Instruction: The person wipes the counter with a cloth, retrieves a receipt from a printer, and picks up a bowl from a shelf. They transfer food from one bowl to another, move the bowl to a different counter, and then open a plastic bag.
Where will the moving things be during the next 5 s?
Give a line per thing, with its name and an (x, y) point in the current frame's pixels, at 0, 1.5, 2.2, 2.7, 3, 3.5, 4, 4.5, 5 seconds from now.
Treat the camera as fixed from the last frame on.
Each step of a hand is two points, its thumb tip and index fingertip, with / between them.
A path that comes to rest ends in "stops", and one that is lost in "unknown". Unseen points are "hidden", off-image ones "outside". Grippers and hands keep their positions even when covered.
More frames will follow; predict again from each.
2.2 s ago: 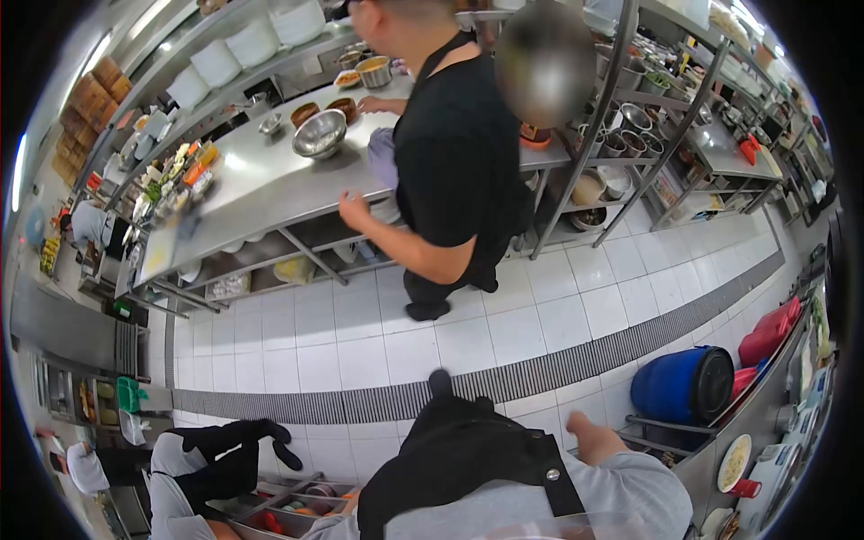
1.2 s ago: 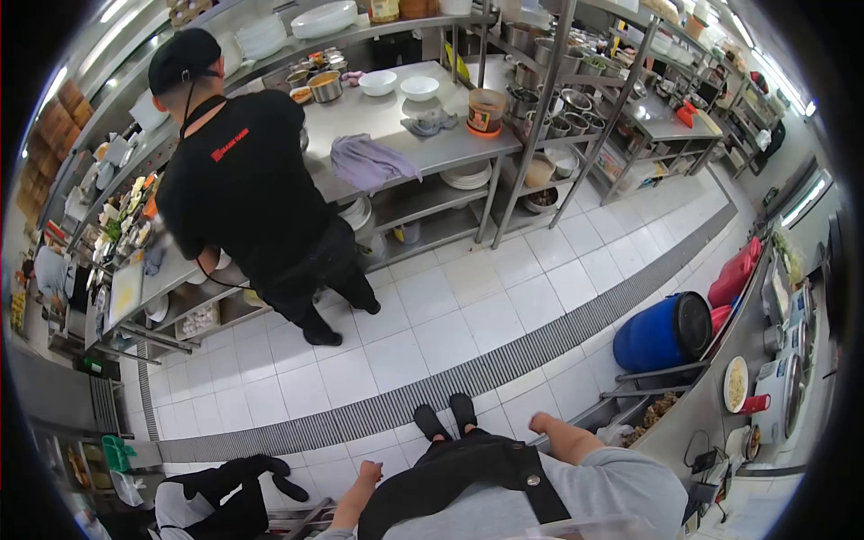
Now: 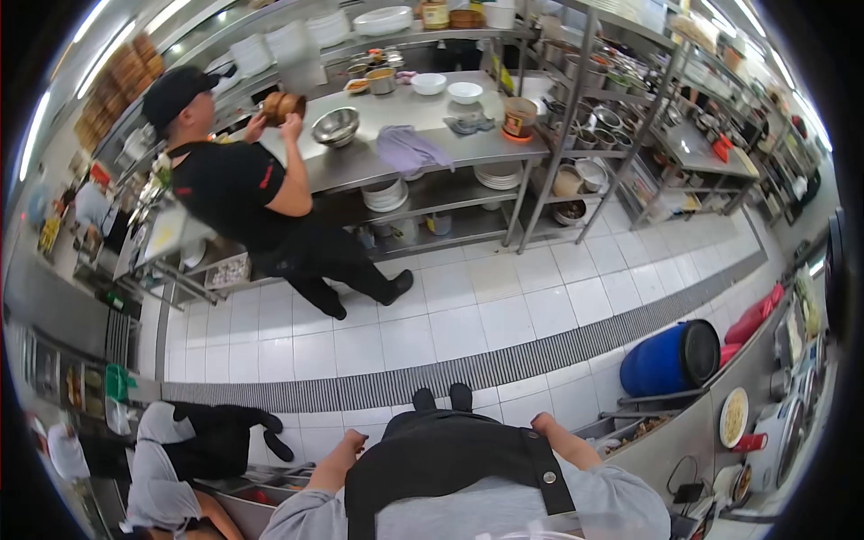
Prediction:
left hand: (371, 435)/(366, 442) (401, 382)/(387, 361) outside outside/(200, 523) (357, 360)/(320, 320) (369, 465)/(355, 457) (374, 406)/(367, 400) (384, 437)/(377, 436) (381, 427)/(373, 422)
right hand: (536, 426)/(534, 427) (510, 405)/(512, 405) (520, 423)/(521, 422) (513, 415)/(515, 414) (509, 403)/(512, 404) (513, 416)/(517, 414) (507, 410)/(510, 408) (515, 417)/(519, 414) (505, 412)/(508, 410)

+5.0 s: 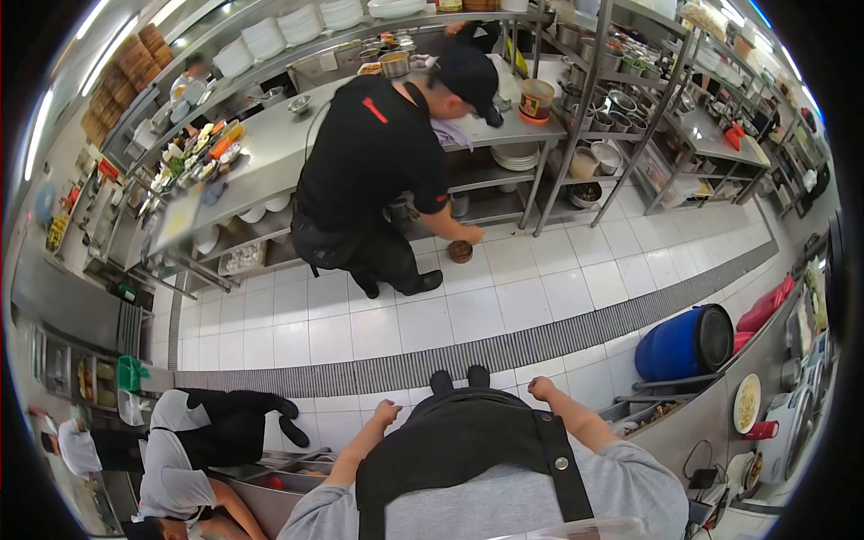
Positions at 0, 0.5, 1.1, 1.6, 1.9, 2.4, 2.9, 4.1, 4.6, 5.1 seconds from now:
left hand: (402, 408)/(393, 404) (401, 413)/(390, 408) (405, 413)/(393, 409) (399, 414)/(387, 409) (399, 416)/(387, 408) (374, 379)/(364, 375) (377, 408)/(360, 407) (384, 445)/(372, 441) (387, 391)/(375, 382) (386, 415)/(375, 413)
right hand: (527, 391)/(530, 390) (535, 400)/(538, 398) (530, 395)/(532, 395) (536, 386)/(538, 385) (529, 385)/(531, 385) (469, 147)/(475, 124) (577, 404)/(578, 403) (559, 410)/(559, 408) (518, 384)/(515, 378) (555, 403)/(554, 400)

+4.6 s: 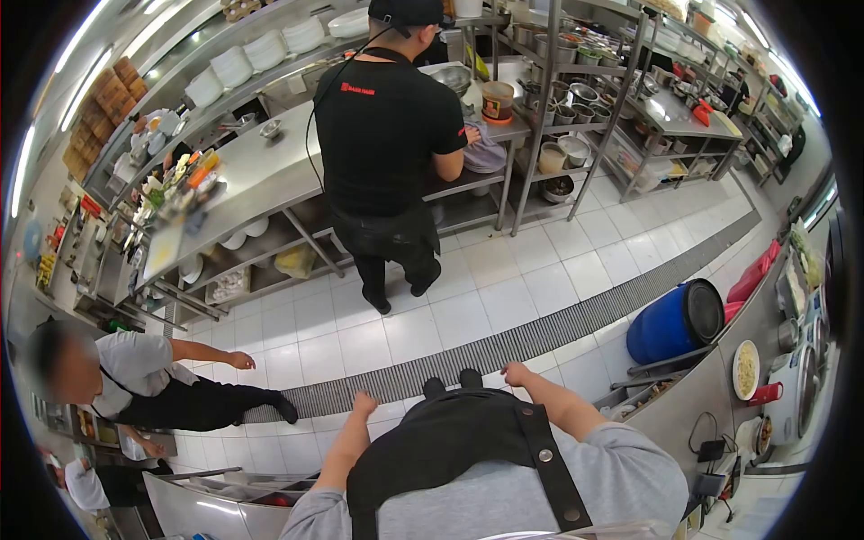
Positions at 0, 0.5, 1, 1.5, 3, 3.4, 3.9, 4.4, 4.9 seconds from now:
left hand: (377, 399)/(365, 392) (378, 423)/(368, 422) (385, 421)/(368, 415) (389, 429)/(386, 433) (393, 421)/(388, 422) (392, 420)/(388, 429) (393, 419)/(390, 428) (387, 418)/(378, 418) (391, 419)/(386, 425)
right hand: (506, 380)/(503, 374) (547, 394)/(545, 392) (517, 388)/(513, 380) (528, 389)/(528, 389) (523, 397)/(518, 394) (515, 391)/(522, 392) (523, 391)/(526, 391) stops

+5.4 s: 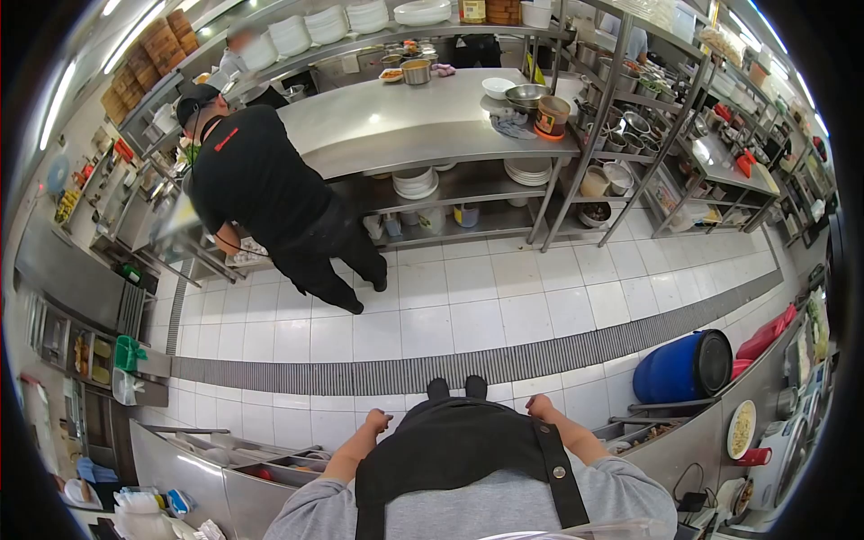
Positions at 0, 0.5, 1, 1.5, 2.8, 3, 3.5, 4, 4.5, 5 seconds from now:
left hand: (393, 417)/(386, 421) (393, 416)/(383, 410) (390, 414)/(375, 408) (394, 414)/(374, 405) (398, 413)/(379, 403) (395, 413)/(378, 405) (396, 415)/(385, 410) (390, 413)/(372, 407) (395, 415)/(384, 411) (396, 416)/(388, 414)

